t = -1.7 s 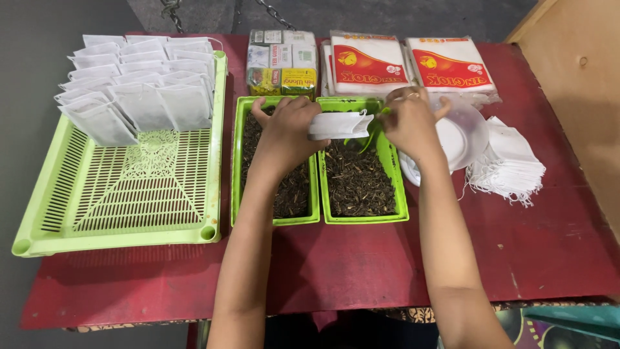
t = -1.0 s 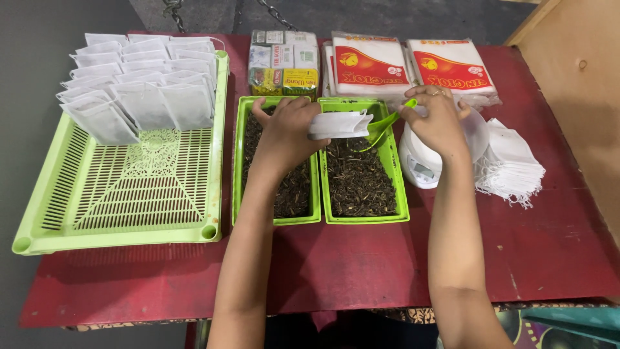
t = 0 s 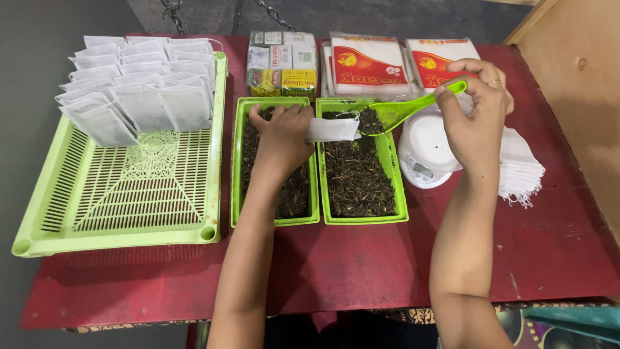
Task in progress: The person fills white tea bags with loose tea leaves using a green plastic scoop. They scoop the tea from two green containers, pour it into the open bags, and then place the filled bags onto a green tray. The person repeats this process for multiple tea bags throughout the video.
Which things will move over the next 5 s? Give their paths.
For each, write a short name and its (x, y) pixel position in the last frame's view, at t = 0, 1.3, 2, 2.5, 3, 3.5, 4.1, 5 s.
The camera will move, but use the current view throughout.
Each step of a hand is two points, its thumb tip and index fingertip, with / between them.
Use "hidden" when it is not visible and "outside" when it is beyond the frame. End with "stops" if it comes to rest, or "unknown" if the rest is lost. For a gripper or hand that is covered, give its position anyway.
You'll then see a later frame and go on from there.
green plastic scoop: (404, 110) (391, 112) (381, 99) (383, 86) (380, 123) (373, 138) (368, 142) (368, 142)
white tea bag: (332, 130) (344, 132) (344, 129) (344, 123) (339, 112) (338, 106) (348, 108) (361, 97)
left hand: (300, 143)/(309, 124) (332, 153)/(319, 136) (340, 148)/(320, 143) (341, 143)/(330, 137) (337, 131)/(318, 121) (349, 128)/(329, 115) (355, 136)/(338, 115) (350, 131)/(341, 111)
right hand: (440, 89)/(437, 93) (417, 98)/(415, 100) (419, 93)/(414, 91) (427, 98)/(424, 85) (398, 116)/(398, 111) (382, 127)/(388, 116) (379, 113)/(381, 112) (383, 99)/(380, 89)

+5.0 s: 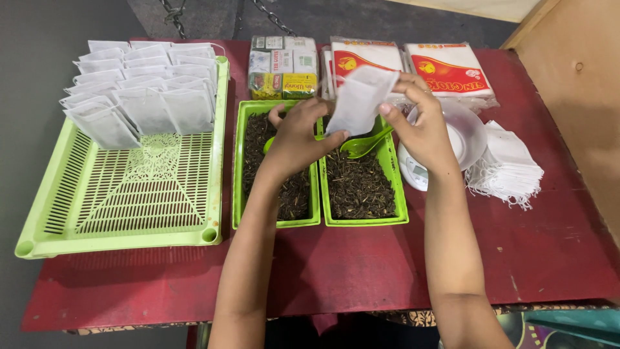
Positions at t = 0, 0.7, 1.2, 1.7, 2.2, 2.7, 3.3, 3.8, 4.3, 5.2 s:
white tea bag: (360, 101) (363, 96) (361, 97) (370, 116) (367, 112) (363, 106) (370, 98) (371, 101) (365, 102) (374, 119)
left hand: (350, 134)/(341, 114) (349, 126)/(343, 111) (350, 133)/(340, 120) (353, 145)/(353, 126) (358, 132)/(348, 125) (350, 119)/(342, 116) (357, 130)/(350, 121) (365, 136)/(358, 128) (368, 134)/(359, 124) (365, 143)/(359, 133)
right hand: (382, 103)/(379, 93) (355, 138)/(354, 120) (357, 132)/(353, 117) (360, 131)/(362, 123) (366, 120)/(365, 124) (361, 122)/(360, 112) (377, 111)/(374, 114) (370, 119)/(375, 107) (365, 123)/(369, 108) (352, 130)/(353, 103)

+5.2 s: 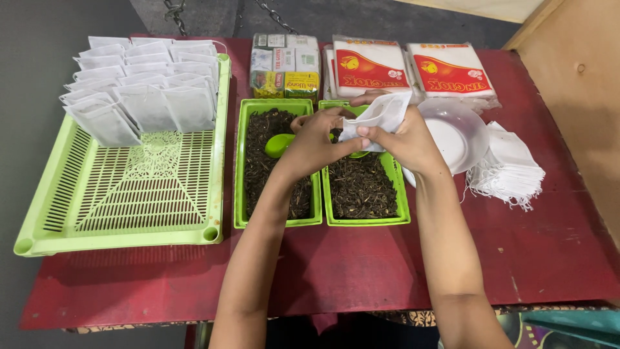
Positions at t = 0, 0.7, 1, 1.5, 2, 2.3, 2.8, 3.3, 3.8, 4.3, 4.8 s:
white tea bag: (378, 118) (359, 109) (362, 107) (361, 105) (356, 105) (351, 104) (345, 100) (364, 94) (424, 87) (468, 94) (463, 105)
left hand: (369, 142)/(362, 133) (357, 122)/(350, 118) (361, 127)/(352, 116) (355, 119)/(349, 110) (329, 116)/(326, 116) (327, 113)/(324, 114) (320, 108)/(316, 109) (344, 102)/(341, 106) (397, 92)/(392, 99) (440, 94)/(439, 99) (439, 102)/(439, 98)
right hand: (356, 129)/(357, 103) (364, 114)/(359, 112) (364, 125)/(368, 111) (358, 123)/(362, 114) (376, 111)/(369, 112) (370, 107)/(378, 106) (366, 105)/(370, 103) (382, 98)/(387, 95) (443, 95)/(447, 92) (482, 103)/(486, 101) (477, 116)/(480, 113)

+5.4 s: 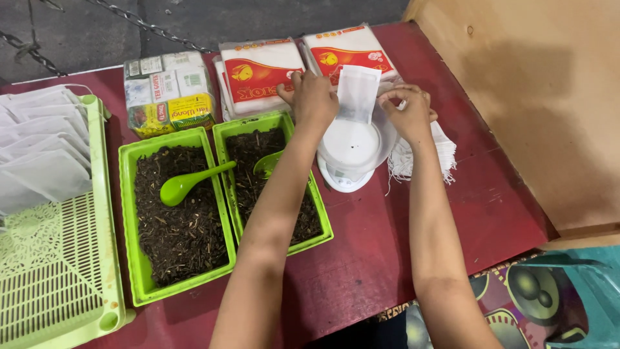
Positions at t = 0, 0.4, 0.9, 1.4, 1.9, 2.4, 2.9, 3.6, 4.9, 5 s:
white tea bag: (356, 94) (356, 94) (356, 94) (358, 94) (359, 96) (357, 88) (268, 73) (69, 130) (29, 192) (29, 192)
left hand: (331, 97)/(329, 93) (316, 93)/(315, 90) (324, 90)/(321, 90) (340, 93)/(336, 90) (341, 94)/(337, 90) (336, 88)/(332, 84) (243, 79)/(243, 79) (20, 143)/(19, 140) outside outside
right hand: (385, 104)/(383, 100) (400, 99)/(399, 95) (391, 101)/(391, 92) (376, 107)/(378, 95) (376, 104)/(379, 99) (378, 96)/(383, 92) (286, 82)/(292, 76) (78, 131)/(88, 127) (36, 188)/(38, 183) (35, 186)/(35, 183)

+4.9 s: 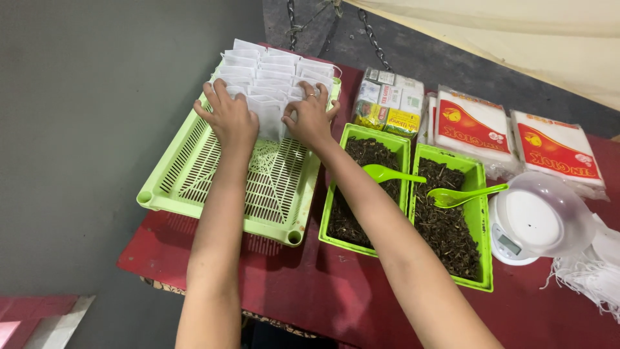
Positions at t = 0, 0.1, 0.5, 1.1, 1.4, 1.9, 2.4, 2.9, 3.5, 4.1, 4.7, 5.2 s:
white tea bag: hidden hidden hidden hidden hidden hidden hidden (603, 226) outside (500, 154) (437, 160) (464, 184)
left hand: (243, 111)/(241, 106) (243, 109)/(240, 101) (288, 109)/(283, 99) (433, 122)/(432, 122) (512, 151)/(515, 154) (584, 196)/(584, 190) (604, 229)/(601, 220) (595, 234)/(590, 224) (613, 203)/(615, 199) (473, 135)/(470, 129) (417, 149)/(413, 143) (460, 165)/(461, 157)
right hand: (285, 120)/(287, 118) (286, 119)/(288, 117) (315, 116)/(314, 113) (451, 127)/(446, 127) (537, 146)/(536, 143) (617, 204)/outside (579, 229)/(586, 222) (597, 233)/(599, 225) outside (522, 165)/(531, 142) (466, 175)/(464, 171) (472, 181)/(470, 174)

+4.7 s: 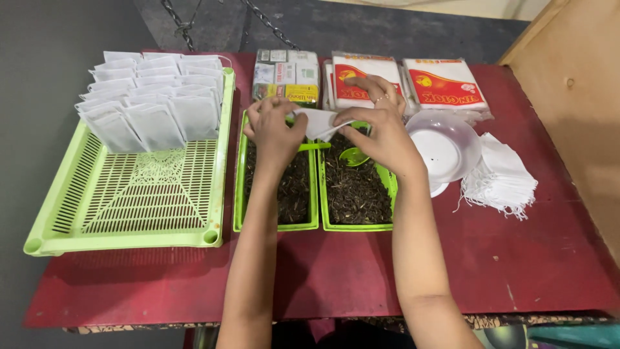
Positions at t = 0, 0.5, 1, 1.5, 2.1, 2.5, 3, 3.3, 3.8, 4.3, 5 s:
white tea bag: (318, 123) (338, 139) (338, 132) (338, 136) (340, 139) (343, 140) (336, 140) stops
left hand: (301, 117)/(299, 113) (324, 121)/(324, 114) (318, 118)/(319, 118) (322, 121)/(324, 119) (325, 130)/(318, 120) (330, 130)/(320, 123) (326, 127)/(328, 124) (319, 124)/(320, 123) (331, 125)/(331, 125) (341, 136)/(332, 118) (332, 121)/(327, 122)
right hand: (341, 130)/(337, 127) (348, 133)/(344, 127) (360, 124)/(357, 114) (361, 122)/(360, 117) (346, 129)/(347, 125) (342, 130)/(349, 125) (332, 135)/(340, 130) (347, 128)/(345, 122) (345, 131)/(344, 124) (350, 126)/(348, 121) (351, 124)/(354, 121)

